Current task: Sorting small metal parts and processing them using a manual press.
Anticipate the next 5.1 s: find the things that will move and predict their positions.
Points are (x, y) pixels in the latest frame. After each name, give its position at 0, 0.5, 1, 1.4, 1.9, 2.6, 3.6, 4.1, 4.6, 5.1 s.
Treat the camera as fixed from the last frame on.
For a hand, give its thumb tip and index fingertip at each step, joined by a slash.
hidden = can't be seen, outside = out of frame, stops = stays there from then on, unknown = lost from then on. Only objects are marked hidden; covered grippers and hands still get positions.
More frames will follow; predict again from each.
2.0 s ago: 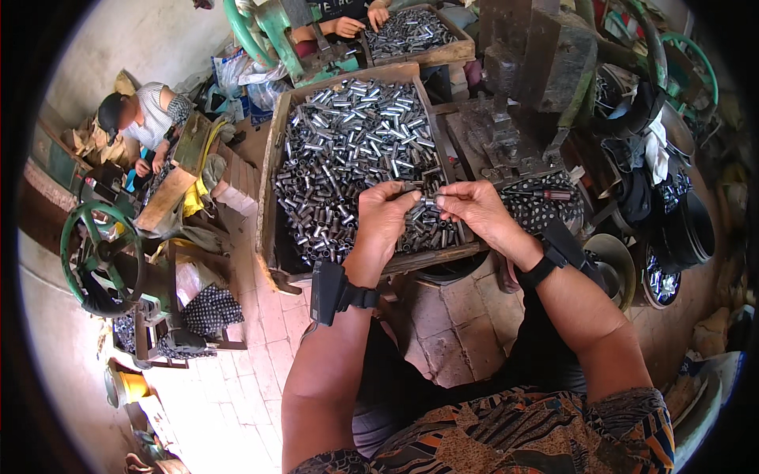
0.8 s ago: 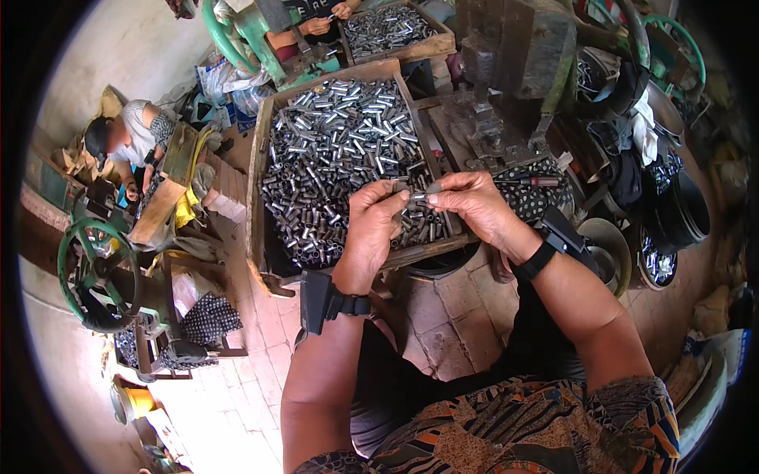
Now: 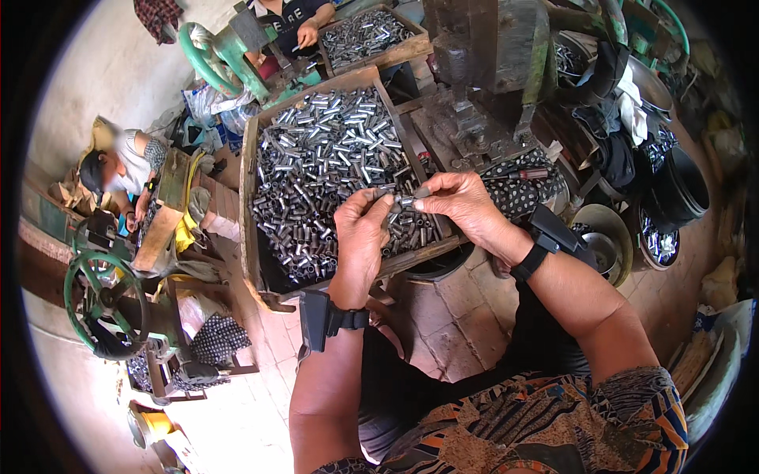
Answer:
green press handwheel with black-wrapped rim: (581, 36) (581, 36) (581, 36) (581, 36) (581, 36) (587, 22) (586, 31) (588, 35) (588, 46) (591, 50)
small metal sleeve with pin: (404, 201) (407, 201) (412, 203) (420, 197) (416, 190) (434, 132) (438, 122) (423, 166) (436, 125) (436, 123)
left hand: (391, 197)/(390, 196) (395, 198)/(394, 197) (405, 196)/(406, 199) (413, 197)/(412, 198) (408, 189)/(410, 186) (430, 135)/(429, 131) (441, 126)/(438, 123) (414, 149)/(418, 151) (428, 125)/(428, 121) (428, 124)/(424, 119)
right hand: (419, 205)/(422, 193) (421, 205)/(422, 195) (423, 207)/(422, 197) (432, 198)/(430, 185) (603, 103)/(616, 81) (582, 75)/(585, 69) (585, 68)/(588, 64) (578, 74)/(581, 74) (589, 26)/(589, 28) (597, 32)/(596, 34)

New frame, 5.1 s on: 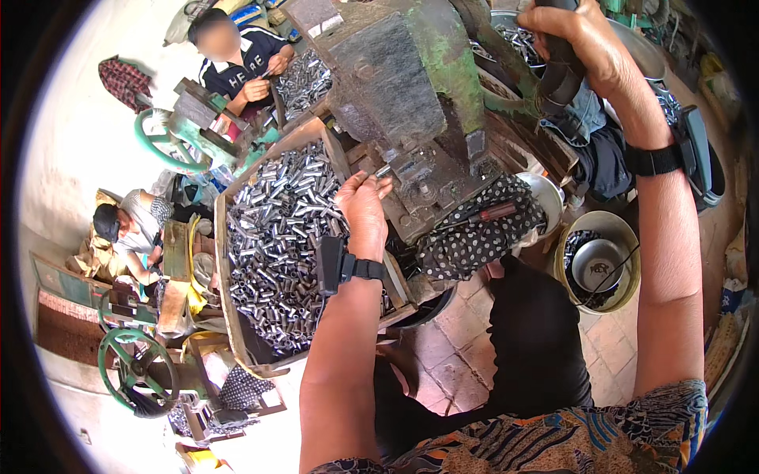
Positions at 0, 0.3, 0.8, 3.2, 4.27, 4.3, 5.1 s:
green press handwheel with black-wrapped rim: (528, 45) (530, 45) (527, 29) (419, 41) stops
small metal sleeve with pin: (383, 172) (385, 169) (384, 175) (339, 281) (334, 274) (334, 274) (344, 295)
left hand: (374, 176)/(370, 170) (387, 171)/(385, 164) (385, 177)/(381, 171) (330, 284)/(332, 276) (325, 282)/(323, 276) (326, 282)/(323, 276) (339, 304)/(338, 292)
right hand: (530, 11)/(532, 14) outside (531, 56)/(543, 61) (352, 290)/(342, 268) (344, 264)/(350, 261) (344, 264)/(351, 262) (352, 281)/(355, 276)

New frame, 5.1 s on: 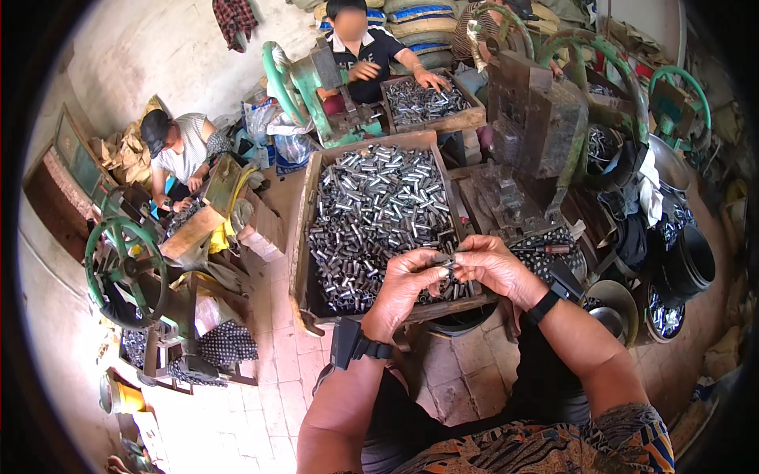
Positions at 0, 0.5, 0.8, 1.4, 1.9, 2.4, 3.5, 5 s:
small metal sleeve with pin: (448, 264) (450, 262) (435, 245) hidden hidden hidden hidden hidden
small metal sleeve with pin: hidden hidden hidden hidden (460, 251) (454, 255) (437, 261) (449, 254)
left hand: (444, 269)/(444, 260) (450, 266)/(448, 262) (428, 243)/(429, 249) (415, 234)/(420, 238) (432, 256)/(433, 251) (436, 258)/(434, 248) (418, 260)/(419, 257) (416, 263)/(417, 256)
right hand: (461, 254)/(461, 253) (460, 256)/(458, 254) (462, 237)/(462, 243) (453, 260)/(455, 252) (461, 253)/(464, 247) (462, 257)/(460, 251) (444, 265)/(441, 256) (458, 255)/(457, 245)

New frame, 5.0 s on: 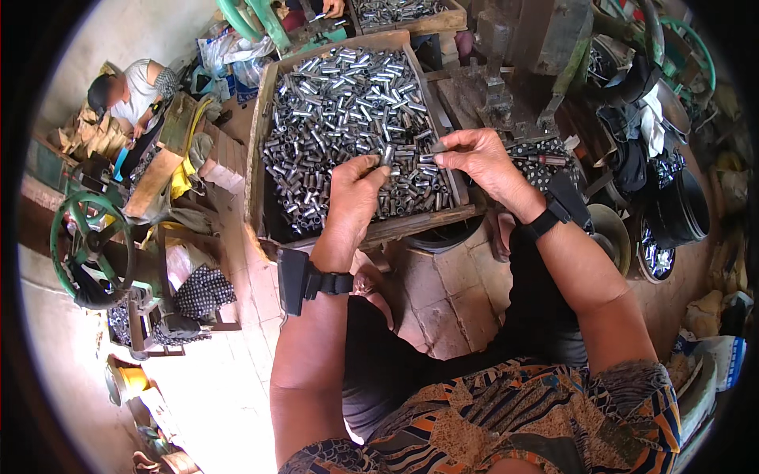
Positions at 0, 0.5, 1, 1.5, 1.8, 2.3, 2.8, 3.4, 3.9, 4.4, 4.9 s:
small metal sleeve with pin: (428, 158) (410, 165) (412, 160) (415, 166) (417, 163) (408, 153) (395, 161) (410, 162) (432, 159) (457, 111) (463, 93)
left hand: (389, 169)/(389, 162) (401, 169)/(398, 165) (400, 162)/(396, 165) (406, 164)/(406, 167) (411, 158)/(411, 159) (399, 156)/(398, 155) (386, 161)/(386, 156) (401, 161)/(404, 156) (426, 159)/(427, 151) (449, 111)/(449, 107) (464, 96)/(459, 92)
right hand: (439, 159)/(437, 147) (419, 183)/(406, 156) (427, 148)/(428, 147) (430, 159)/(434, 157) (429, 157)/(431, 158) (431, 155)/(428, 168) (421, 183)/(415, 173) (564, 122)/(565, 102) (628, 84)/(640, 74) (621, 67)/(623, 63) (631, 36)/(634, 48)

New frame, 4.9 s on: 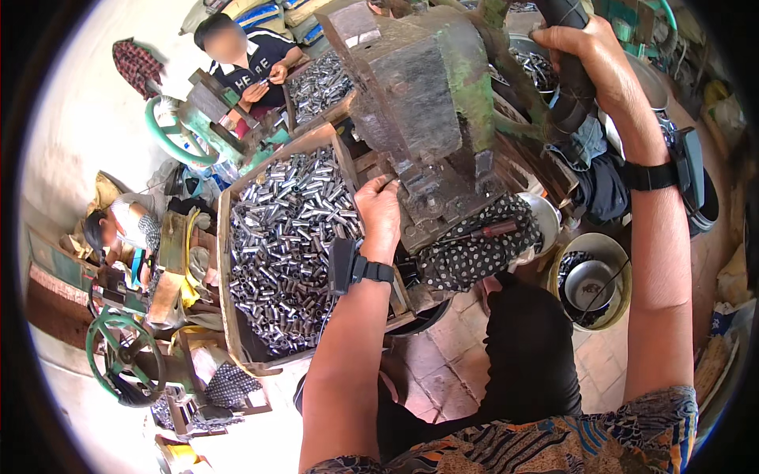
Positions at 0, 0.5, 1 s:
small metal sleeve with pin: (393, 179) (390, 185) (382, 227)
left hand: (393, 183)/(389, 178) (389, 189)/(389, 189) (374, 224)/(375, 216)
right hand: (539, 36)/(552, 49) (539, 81)/(546, 82) (541, 92)/(542, 87)

